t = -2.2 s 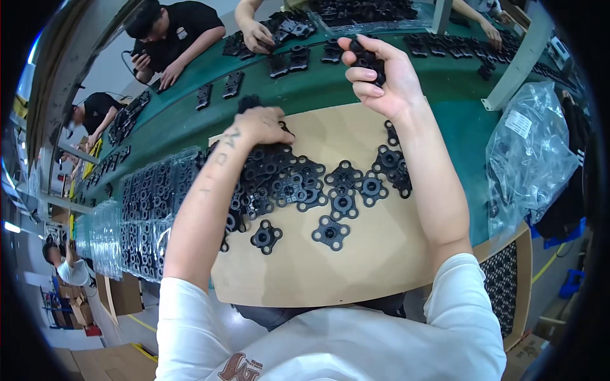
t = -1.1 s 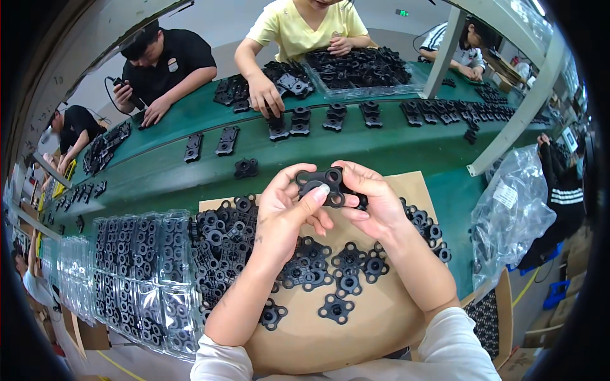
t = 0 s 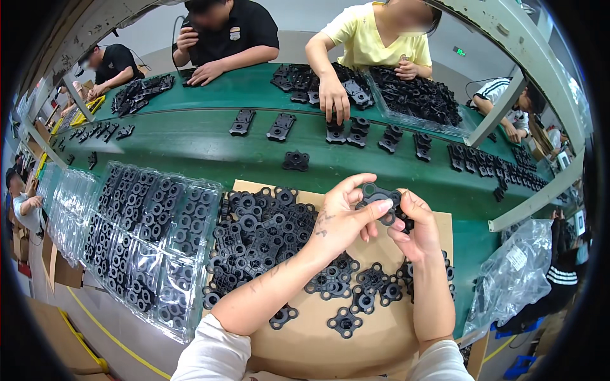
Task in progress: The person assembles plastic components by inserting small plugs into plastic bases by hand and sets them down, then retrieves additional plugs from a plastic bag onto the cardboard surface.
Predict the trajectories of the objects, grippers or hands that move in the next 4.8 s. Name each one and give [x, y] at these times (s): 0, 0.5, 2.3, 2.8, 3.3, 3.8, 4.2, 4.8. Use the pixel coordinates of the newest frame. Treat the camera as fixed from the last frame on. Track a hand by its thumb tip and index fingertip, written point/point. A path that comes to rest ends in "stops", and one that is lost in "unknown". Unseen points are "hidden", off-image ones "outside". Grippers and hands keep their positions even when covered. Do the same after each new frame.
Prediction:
black four-hole plastic base: [380, 203] [370, 195] [379, 203] [372, 205] [377, 203] [379, 202] [383, 208] [381, 203]
right hand: [403, 193]/[391, 196] [410, 191]/[399, 184] [410, 177]/[397, 176] [409, 189]/[394, 181] [407, 192]/[397, 183] [402, 194]/[392, 189] [403, 197]/[394, 202] [409, 194]/[397, 195]

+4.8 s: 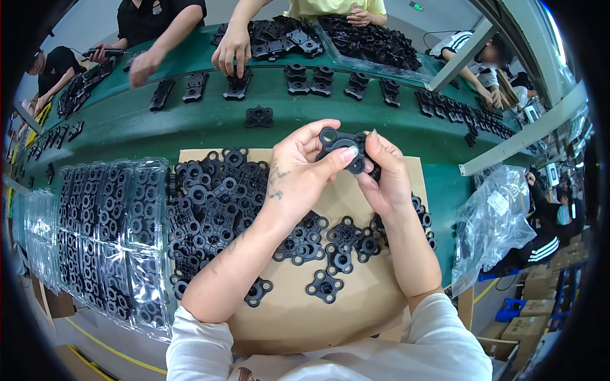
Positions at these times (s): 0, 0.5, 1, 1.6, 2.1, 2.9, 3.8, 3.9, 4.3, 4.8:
black four-hole plastic base: [342, 150] [323, 150] [343, 155] [347, 151] [342, 155] [341, 134] [281, 135] stops
black four-hole plastic base: hidden hidden hidden hidden hidden hidden [338, 165] [332, 159] [337, 150] [337, 148]
handful of small black plugs: [375, 170] [376, 156] [377, 157] [377, 164] [368, 171] [371, 160] [367, 163] stops
left hand: [348, 155]/[339, 128] [337, 146]/[330, 119] [348, 156]/[342, 124] [349, 159]/[344, 123] [343, 159]/[340, 129] [329, 171]/[331, 134] [341, 147]/[345, 139] [342, 149]/[346, 137] [340, 147]/[333, 134] [340, 149]/[331, 132]
right hand: [374, 137]/[360, 140] [380, 128]/[360, 124] [383, 129]/[357, 125] [377, 133]/[359, 126] [361, 140]/[350, 143] [364, 133]/[352, 127] [362, 137]/[351, 128] [359, 140]/[349, 131] [361, 138]/[347, 139] [366, 134]/[351, 132]

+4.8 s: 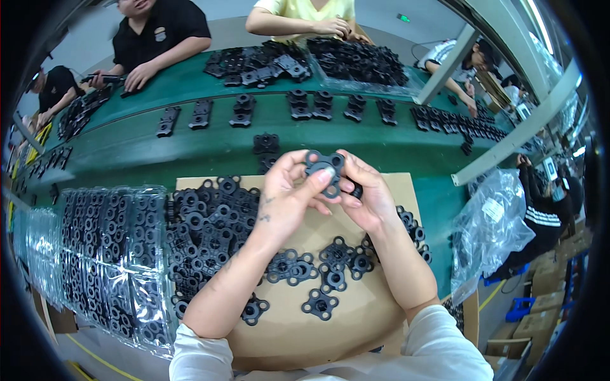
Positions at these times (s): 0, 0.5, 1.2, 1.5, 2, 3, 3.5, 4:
black four-hole plastic base: [324, 172] [332, 174] [337, 179] [333, 176] [326, 174] stops
left hand: [325, 173]/[318, 158] [331, 176]/[324, 162] [337, 179]/[328, 160] [334, 179]/[326, 160] [330, 178]/[326, 156] [327, 177]/[322, 154] [326, 174]/[319, 151] [329, 179]/[322, 155]

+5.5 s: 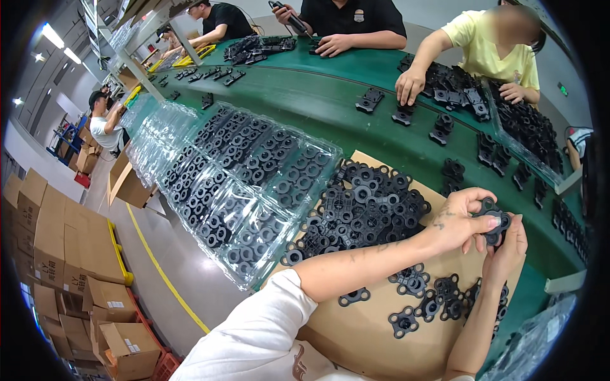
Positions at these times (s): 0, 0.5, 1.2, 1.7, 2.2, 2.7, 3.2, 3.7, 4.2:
black four-hole plastic base: [492, 221] [492, 218] [486, 218] [482, 214] [485, 212] [491, 226] [490, 229] [487, 227] [492, 233]
handful of small black plugs: hidden hidden [502, 249] [497, 236] [500, 234] [498, 243] [496, 244] [499, 245] [506, 248]
left hand: [492, 222]/[492, 201] [491, 222]/[493, 201] [489, 223]/[489, 199] [485, 219]/[485, 194] [488, 216]/[494, 189] [490, 236]/[496, 204] [491, 235]/[495, 207] [488, 232]/[491, 206] [492, 240]/[495, 211]
right hand: [518, 217]/[502, 215] [512, 222]/[498, 230] [508, 216]/[501, 209] [507, 210]/[499, 210] [516, 210]/[503, 208] [515, 210]/[499, 210] [516, 211]/[498, 217] [505, 216]/[491, 230] [514, 218]/[502, 234]

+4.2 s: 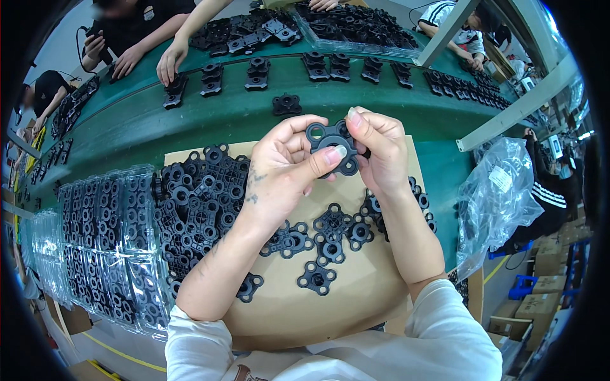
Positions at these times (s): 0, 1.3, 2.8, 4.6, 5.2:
black four-hole plastic base: [333, 148] [287, 139] [313, 143] [273, 87] [273, 87]
handful of small black plugs: [365, 151] [354, 131] hidden hidden hidden
clear plastic bag of plugs: [496, 190] [496, 190] [496, 190] [493, 194] [490, 178]
left hand: [336, 156]/[323, 123] [296, 139]/[294, 107] [321, 148]/[309, 123] [340, 240]/[340, 224] [336, 232]/[336, 218]
right hand: [353, 116]/[350, 141] [361, 106]/[346, 99] [342, 127]/[332, 123] [487, 229]/[484, 224] [457, 176]/[460, 181]

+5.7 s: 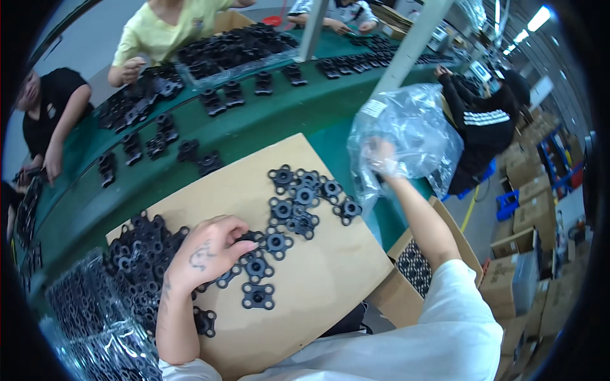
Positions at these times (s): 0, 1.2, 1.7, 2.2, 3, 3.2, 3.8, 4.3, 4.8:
black four-hole plastic base: [249, 241] [243, 219] [214, 208] [167, 182] [168, 181] [175, 181] [181, 177] stops
handful of small black plugs: hidden hidden [428, 195] [230, 167] [206, 167] [208, 166] [215, 173] [216, 183] [213, 177]
clear plastic bag of plugs: [404, 135] [404, 144] [396, 148] stops
left hand: [244, 246]/[238, 235] [244, 229]/[242, 218] [219, 199]/[226, 189] [169, 183]/[167, 165] [169, 186]/[165, 165] [170, 188]/[167, 166] [175, 185]/[168, 160] [178, 186]/[173, 165] [180, 181]/[172, 162]
right hand: [368, 150]/[367, 141] [412, 146]/[408, 140] [444, 186]/[441, 183] [225, 142]/[216, 143] [197, 139]/[183, 145] [196, 141]/[181, 145] [198, 148]/[184, 150] [196, 153]/[191, 161] [197, 145]/[189, 157]

